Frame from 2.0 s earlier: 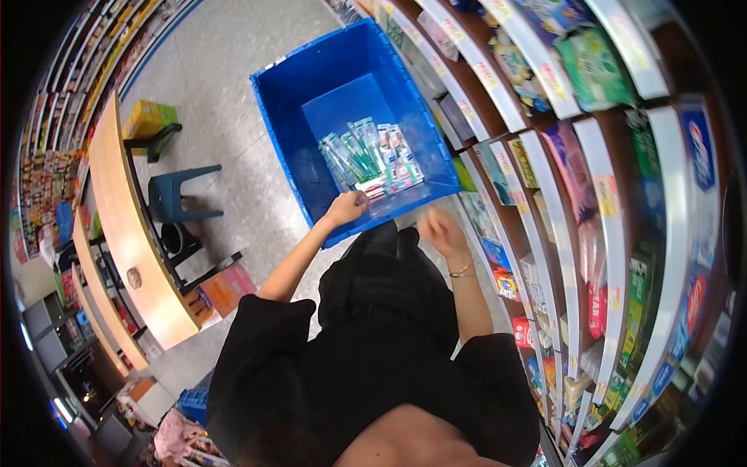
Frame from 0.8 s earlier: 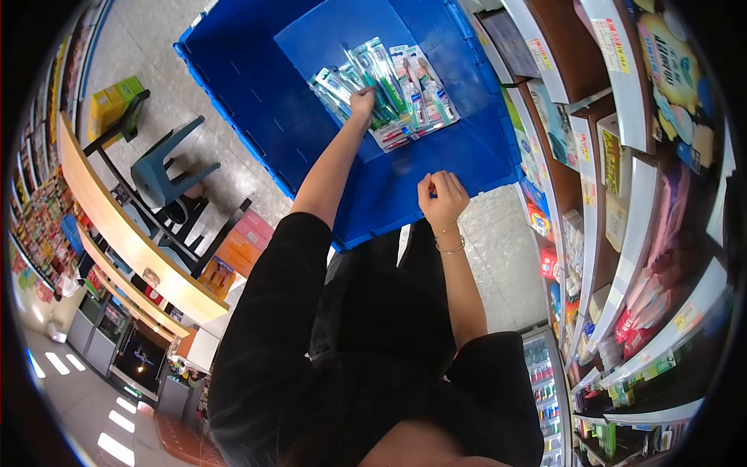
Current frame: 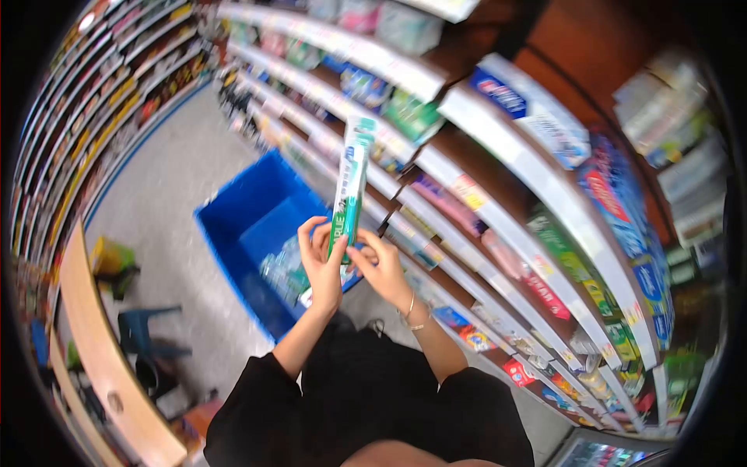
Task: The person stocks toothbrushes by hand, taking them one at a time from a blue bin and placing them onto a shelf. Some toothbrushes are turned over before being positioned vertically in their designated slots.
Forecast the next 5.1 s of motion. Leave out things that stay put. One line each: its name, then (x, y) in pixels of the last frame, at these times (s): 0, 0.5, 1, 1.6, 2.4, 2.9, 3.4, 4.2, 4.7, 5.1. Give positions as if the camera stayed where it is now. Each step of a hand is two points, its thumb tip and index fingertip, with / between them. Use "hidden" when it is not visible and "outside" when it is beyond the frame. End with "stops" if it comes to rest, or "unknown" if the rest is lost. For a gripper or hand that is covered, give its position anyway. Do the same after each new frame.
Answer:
green-and-white pack with teal toothbrush: (351, 187) (625, 79) (647, 58) (635, 49) (634, 56) (634, 56) (622, 53) (621, 40) (614, 35) (634, 49)
left hand: (344, 239)/(322, 218) (603, 121)/(602, 89) (638, 82)/(641, 69) (616, 64)/(616, 54) (494, 162)/(506, 146) (332, 305)/(322, 290) (333, 314)/(320, 304) stops
right hand: (350, 250)/(349, 234) (610, 139)/(610, 123) (645, 97)/(637, 96) (621, 74)/(612, 76) (520, 172)/(542, 133) (419, 207)/(417, 185) (628, 35)/(663, 46) (630, 34)/(654, 35) (629, 32)/(653, 38) (633, 51)/(657, 59)

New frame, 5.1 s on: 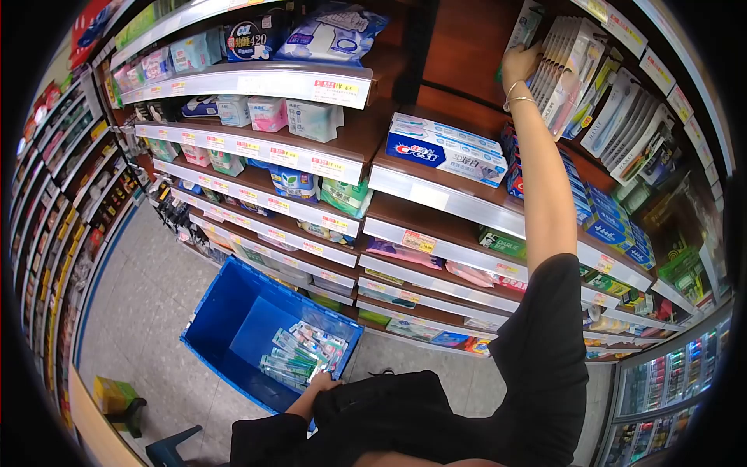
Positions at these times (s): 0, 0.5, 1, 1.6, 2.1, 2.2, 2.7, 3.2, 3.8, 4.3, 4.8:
green-and-white pack with teal toothbrush: (521, 41) (510, 55) (510, 55) (510, 55) (510, 55) (510, 55) (510, 55) (510, 55) hidden hidden hidden
green-and-white pack with blue toothbrush: hidden hidden hidden (285, 365) (283, 363) (284, 365) (275, 354) (409, 228) (572, 75) (570, 63) (568, 65)
left hand: (344, 382)/(328, 379) (344, 383)/(329, 377) (315, 382)/(312, 384) (302, 365)/(299, 375) (298, 363)/(298, 367) (299, 365)/(299, 368) (289, 362)/(289, 361) (403, 268)/(381, 241) (545, 104)/(540, 68) (540, 82)/(536, 52) (537, 82)/(534, 53)
right hand: (520, 44)/(545, 39) (435, 136)/(452, 98) (326, 369)/(320, 365) (330, 373)/(325, 371) (329, 372)/(325, 371) (329, 372)/(325, 371) (326, 372)/(323, 371) (411, 266)/(419, 228) (554, 101)/(568, 80) (554, 83)/(568, 66) (552, 83)/(563, 67)

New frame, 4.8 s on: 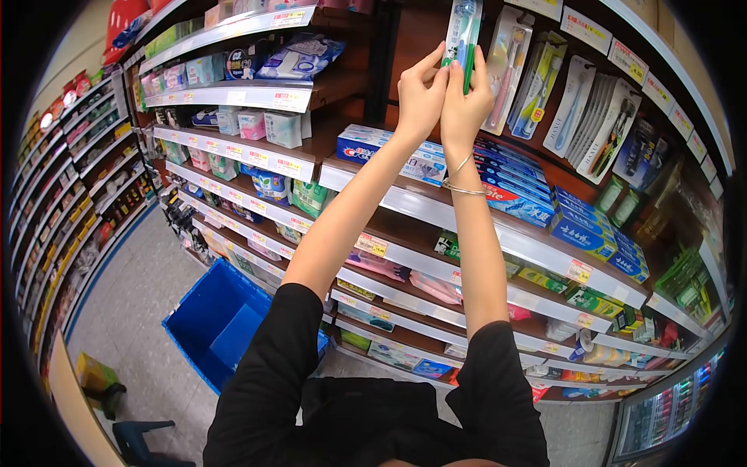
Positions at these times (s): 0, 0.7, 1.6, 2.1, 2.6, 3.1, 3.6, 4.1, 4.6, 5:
green-and-white pack with blue toothbrush: (462, 42) (464, 42) (455, 67) stops
green-and-white pack with blue toothbrush: hidden hidden hidden hidden (251, 376) (254, 379) (251, 373) (273, 356) (313, 251) (435, 59)
left hand: (447, 69)/(444, 45) (450, 64)/(445, 48) (373, 196)/(378, 168) (254, 382)/(250, 377) (262, 384)/(261, 382) (268, 385)/(270, 385) (264, 379)/(263, 379) (278, 381)/(266, 370) (310, 370)/(309, 368) (315, 364)/(311, 362)
right hand: (456, 65)/(474, 51) (462, 63)/(471, 55) (400, 175)/(403, 145) (285, 357)/(280, 348) (289, 372)/(284, 370) (289, 372)/(284, 370) (289, 372)/(284, 370) (275, 367)/(278, 348) (320, 279)/(326, 256) (434, 67)/(447, 54)

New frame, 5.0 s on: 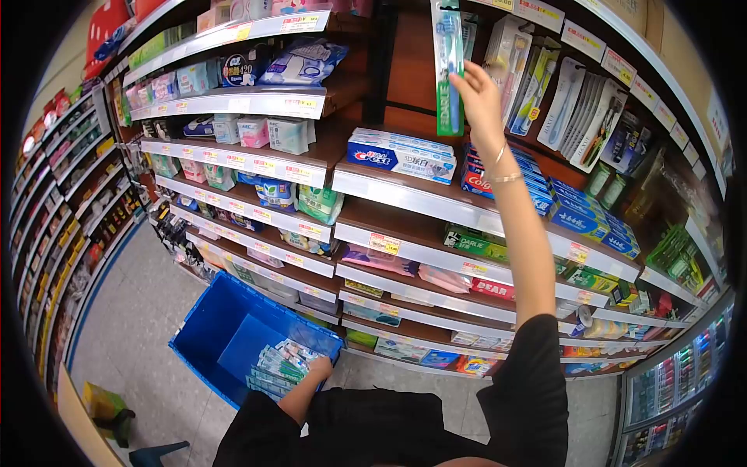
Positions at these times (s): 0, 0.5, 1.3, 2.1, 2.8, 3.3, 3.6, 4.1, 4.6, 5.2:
green-and-white pack with blue toothbrush: (448, 67) (459, 56) (461, 58) (464, 56) (476, 52) (463, 53) (460, 51) (464, 66) stops
left hand: (331, 366)/(326, 365) (329, 368)/(326, 366) (328, 368)/(325, 367) (327, 367)/(324, 366) (327, 368)/(324, 368) (327, 368)/(324, 367) (327, 367)/(324, 367) (329, 367)/(324, 369) (298, 386)/(300, 384) (285, 396)/(286, 402)
right hand: (449, 75)/(458, 62) (459, 54)/(470, 46) (463, 58)/(470, 47) (475, 48)/(478, 33) (484, 42)/(483, 31) (462, 70)/(473, 48) (455, 76)/(471, 53) (348, 239)/(344, 215) (310, 375)/(307, 373) (313, 379)/(309, 377)

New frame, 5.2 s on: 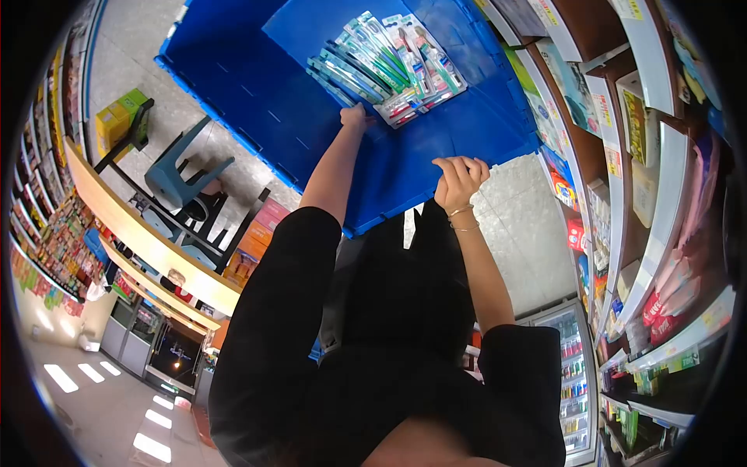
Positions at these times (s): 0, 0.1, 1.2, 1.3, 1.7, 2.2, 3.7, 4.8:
green-and-white pack with blue toothbrush: (335, 90) (336, 90) (526, 241) (637, 456) hidden hidden hidden hidden
left hand: (364, 102)/(361, 109) (363, 100)/(362, 111) (463, 252)/(468, 241) (556, 359)/(568, 339) unknown
right hand: (444, 170)/(437, 160) (444, 171)/(437, 160) (522, 268)/(528, 225) (607, 401)/(634, 377) unknown

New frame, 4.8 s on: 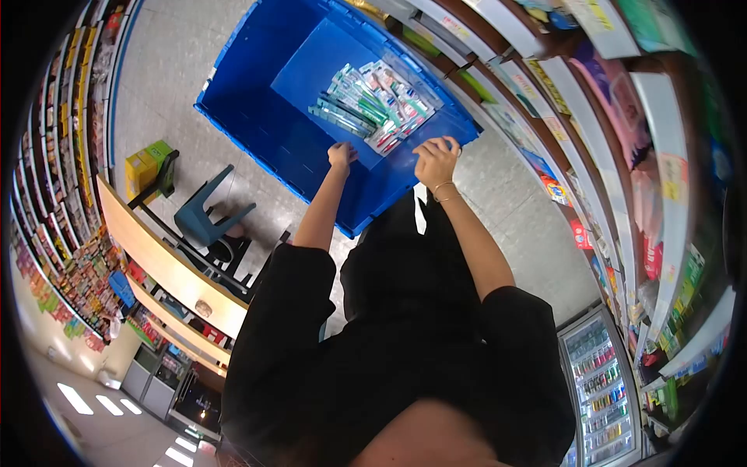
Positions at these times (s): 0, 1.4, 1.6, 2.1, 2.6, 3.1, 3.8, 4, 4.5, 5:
green-and-white pack with blue toothbrush: (338, 120) (337, 136) (348, 147) (397, 113) (422, 144) (417, 144) (719, 286) hidden hidden hidden
green-and-white toothbrush pack: hidden hidden hidden (379, 133) (348, 133) (343, 125) hidden hidden hidden hidden
left hand: (348, 140)/(350, 142) (349, 143)/(353, 145) (365, 161)/(366, 160) (383, 153)/(388, 153) (362, 139)/(347, 140) (357, 139)/(355, 135) (680, 333)/(705, 312) unknown
right hand: (421, 154)/(417, 153) (422, 155)/(417, 151) (417, 153)/(415, 150) (398, 141)/(409, 135) (425, 173)/(428, 158) (424, 173)/(428, 151) unknown

